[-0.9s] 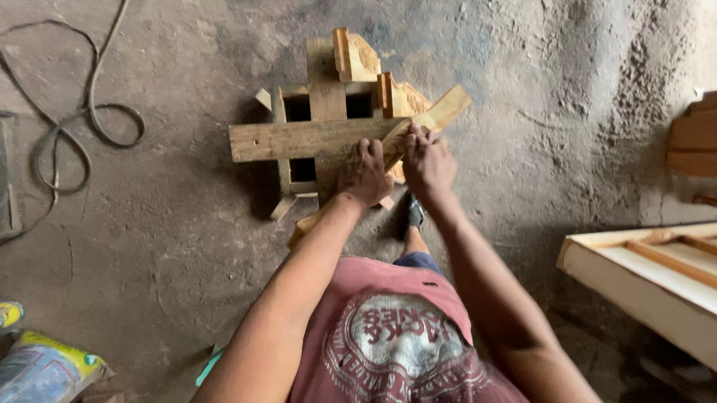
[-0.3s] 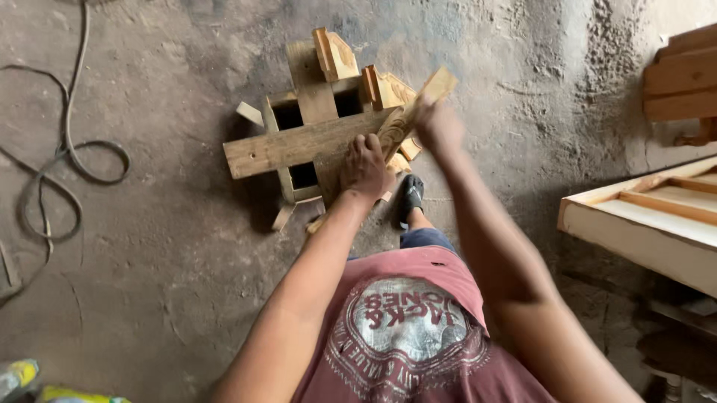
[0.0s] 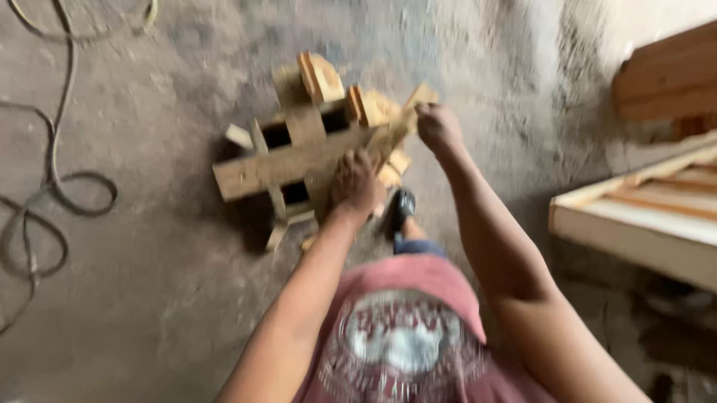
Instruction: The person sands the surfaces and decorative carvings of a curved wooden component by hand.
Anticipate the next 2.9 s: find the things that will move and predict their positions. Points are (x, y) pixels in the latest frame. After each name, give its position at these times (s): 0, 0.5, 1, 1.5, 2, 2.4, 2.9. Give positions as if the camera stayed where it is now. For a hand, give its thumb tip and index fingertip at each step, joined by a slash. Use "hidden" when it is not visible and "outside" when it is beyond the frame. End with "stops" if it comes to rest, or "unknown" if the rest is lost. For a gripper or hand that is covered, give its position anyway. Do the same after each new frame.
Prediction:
small piece of sandpaper: (421, 111) (399, 138) (399, 118) (393, 156) (375, 109) (383, 128) (392, 116)
left hand: (381, 177)/(364, 154) (375, 172)/(361, 155) (379, 175)/(361, 157) (371, 182)/(358, 167) (378, 179)/(353, 154) (373, 184)/(361, 166) (375, 183)/(360, 166)
right hand: (409, 99)/(408, 110) (405, 128)/(408, 132) (393, 127)/(397, 130) (391, 154)/(399, 167) (382, 157)/(379, 145) (377, 139)/(378, 124) (387, 128)/(388, 114)

